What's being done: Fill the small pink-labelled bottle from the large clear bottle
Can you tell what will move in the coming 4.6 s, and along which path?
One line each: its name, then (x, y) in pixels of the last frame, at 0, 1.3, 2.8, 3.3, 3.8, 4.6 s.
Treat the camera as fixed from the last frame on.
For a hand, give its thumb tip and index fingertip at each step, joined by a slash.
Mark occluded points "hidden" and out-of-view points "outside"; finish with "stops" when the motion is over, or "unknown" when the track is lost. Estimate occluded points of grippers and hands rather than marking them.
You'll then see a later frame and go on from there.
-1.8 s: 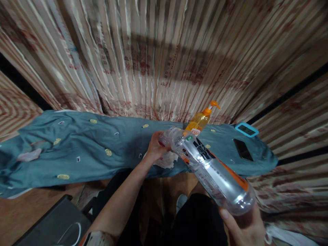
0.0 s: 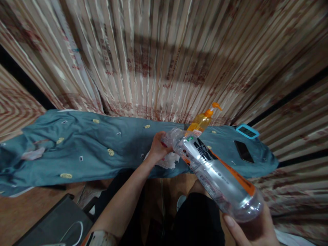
right hand: (223, 210)/(247, 189) (223, 207)/(250, 188) (222, 205)/(249, 186) (223, 205)/(249, 186) (222, 206)/(247, 188) (219, 201)/(238, 185)

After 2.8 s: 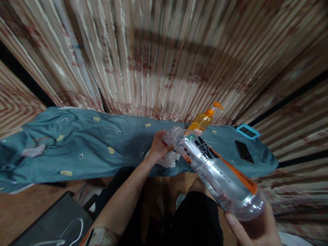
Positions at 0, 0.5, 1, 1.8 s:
right hand: (223, 204)/(250, 186) (224, 204)/(250, 186) (223, 205)/(248, 187) (220, 200)/(239, 184)

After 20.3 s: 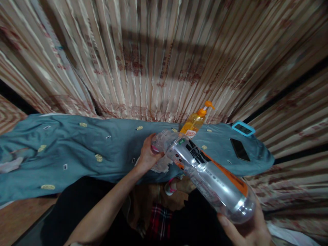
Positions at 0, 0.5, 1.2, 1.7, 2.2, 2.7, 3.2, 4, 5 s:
right hand: (216, 205)/(238, 182) (214, 203)/(236, 181) (216, 205)/(238, 183) (217, 205)/(240, 183) (217, 203)/(238, 182) (218, 203)/(238, 180) (223, 202)/(239, 178) (219, 198)/(242, 179) (219, 200)/(244, 179)

